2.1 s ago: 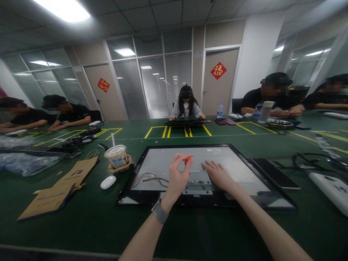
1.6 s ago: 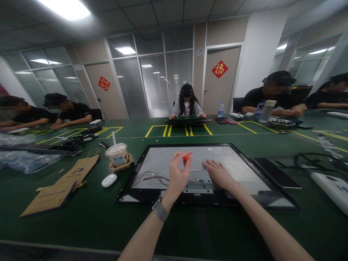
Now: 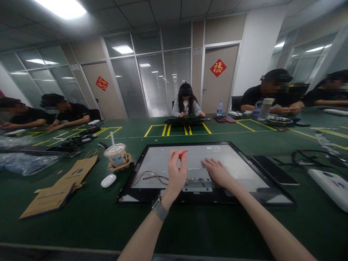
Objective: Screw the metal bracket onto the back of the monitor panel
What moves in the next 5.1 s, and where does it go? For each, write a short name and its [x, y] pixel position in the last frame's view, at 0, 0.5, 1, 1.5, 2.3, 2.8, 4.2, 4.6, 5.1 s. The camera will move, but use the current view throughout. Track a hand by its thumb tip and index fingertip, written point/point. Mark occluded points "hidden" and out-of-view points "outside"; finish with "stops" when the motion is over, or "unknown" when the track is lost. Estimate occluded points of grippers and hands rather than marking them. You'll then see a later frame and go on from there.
orange-handled screwdriver: [182, 158] [185, 161] [183, 161] [182, 161] [182, 164] [185, 163] [185, 160] [187, 162] [184, 163]
left hand: [184, 155]/[188, 152] [184, 154]/[189, 153] [188, 157]/[189, 156] [186, 157]/[190, 155] [189, 157]/[190, 158] [184, 155]/[190, 156] [189, 156]/[192, 155] [185, 156]/[191, 155] [190, 158]/[191, 158]

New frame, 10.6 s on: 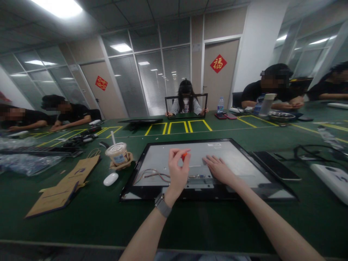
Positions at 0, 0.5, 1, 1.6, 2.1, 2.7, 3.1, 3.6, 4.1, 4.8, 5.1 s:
left hand: [188, 153]/[190, 152] [181, 153]/[186, 152] [181, 152]/[187, 150] [181, 150]/[188, 150] [183, 152]/[188, 151] [182, 153]/[189, 150] [188, 153]/[188, 153] [180, 152]/[186, 152] [182, 152]/[188, 152] [187, 153]/[187, 151] [183, 153]/[191, 152]

